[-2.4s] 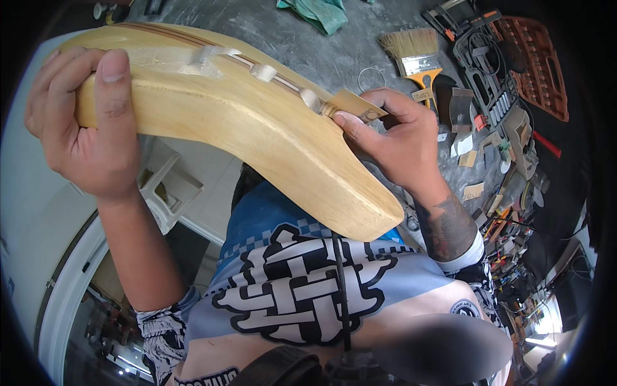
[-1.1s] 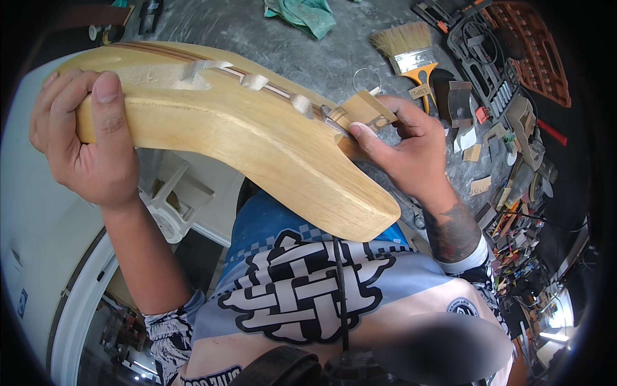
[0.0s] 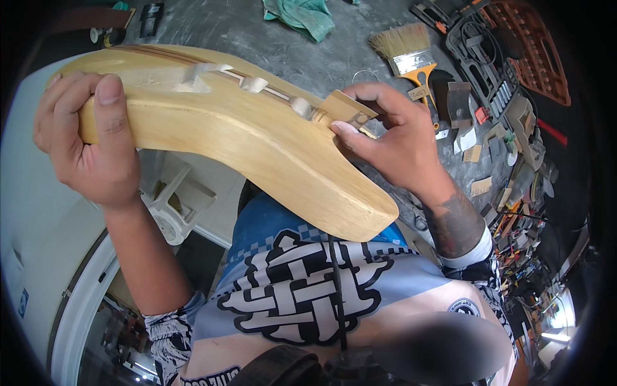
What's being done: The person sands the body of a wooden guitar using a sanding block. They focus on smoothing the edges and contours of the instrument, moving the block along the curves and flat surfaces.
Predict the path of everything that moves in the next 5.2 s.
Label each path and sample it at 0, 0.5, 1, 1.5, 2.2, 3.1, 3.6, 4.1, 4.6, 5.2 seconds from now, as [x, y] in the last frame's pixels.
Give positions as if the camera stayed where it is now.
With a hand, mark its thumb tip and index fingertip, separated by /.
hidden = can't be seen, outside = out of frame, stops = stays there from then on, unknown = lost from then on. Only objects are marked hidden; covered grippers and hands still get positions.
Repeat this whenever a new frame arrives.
light wooden guitar: [265, 132] [266, 132] [265, 133] [264, 129] [271, 130] [272, 128] [274, 117] [330, 91] [323, 81] [329, 87]
small sandpaper piece, tan and grey: [347, 109] [352, 115] [353, 117] [386, 133] [367, 84] [385, 103] [426, 97] [401, 190] [380, 122] [428, 171]
left hand: [120, 78]/[110, 79] [120, 80]/[109, 81] [122, 81]/[113, 81] [123, 81]/[114, 83] [120, 72]/[110, 72] [122, 74]/[111, 75] [120, 40]/[117, 39] outside outside outside
right hand: [343, 133]/[347, 101] [343, 133]/[346, 94] [342, 128]/[343, 89] [379, 148]/[380, 105] [361, 89]/[367, 72] [374, 151]/[384, 93] [395, 124]/[418, 85] [391, 191]/[406, 180] [366, 137]/[376, 110] [389, 153]/[402, 130]

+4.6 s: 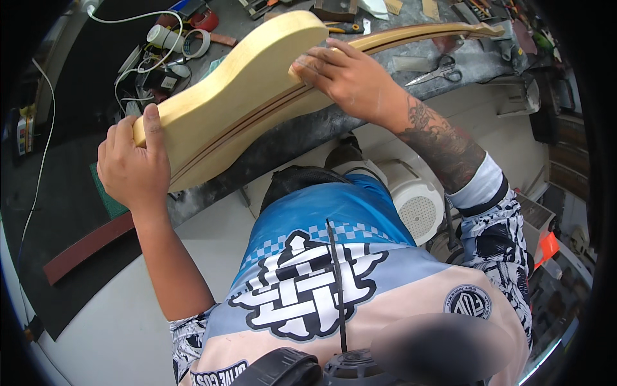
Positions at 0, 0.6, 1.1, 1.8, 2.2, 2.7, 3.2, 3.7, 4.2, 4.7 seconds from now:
light wooden guitar: [262, 89] [268, 87] [284, 84] [292, 85] [282, 92] [283, 97] [287, 88] [294, 86] [313, 83] [303, 92]
small sandpaper piece, tan and grey: [313, 64] [374, 42] [414, 33] hidden hidden hidden [461, 53] [461, 149] [458, 148] [455, 195]
left hand: [153, 108]/[137, 122] [154, 119]/[139, 133] [240, 110]/[196, 88] [271, 92]/[225, 74] [263, 101]/[223, 80] [266, 110]/[226, 89] [264, 102]/[232, 80] [293, 90]/[255, 58] [314, 88]/[268, 61] [290, 106]/[259, 78]
right hand: [324, 79]/[301, 63] [347, 67]/[327, 51] [410, 49]/[396, 27] [439, 46]/[430, 25] [429, 49]/[422, 27] [452, 46]/[445, 25] [464, 70]/[461, 50] [465, 149]/[464, 147] [463, 152]/[460, 153] [455, 193]/[453, 201]

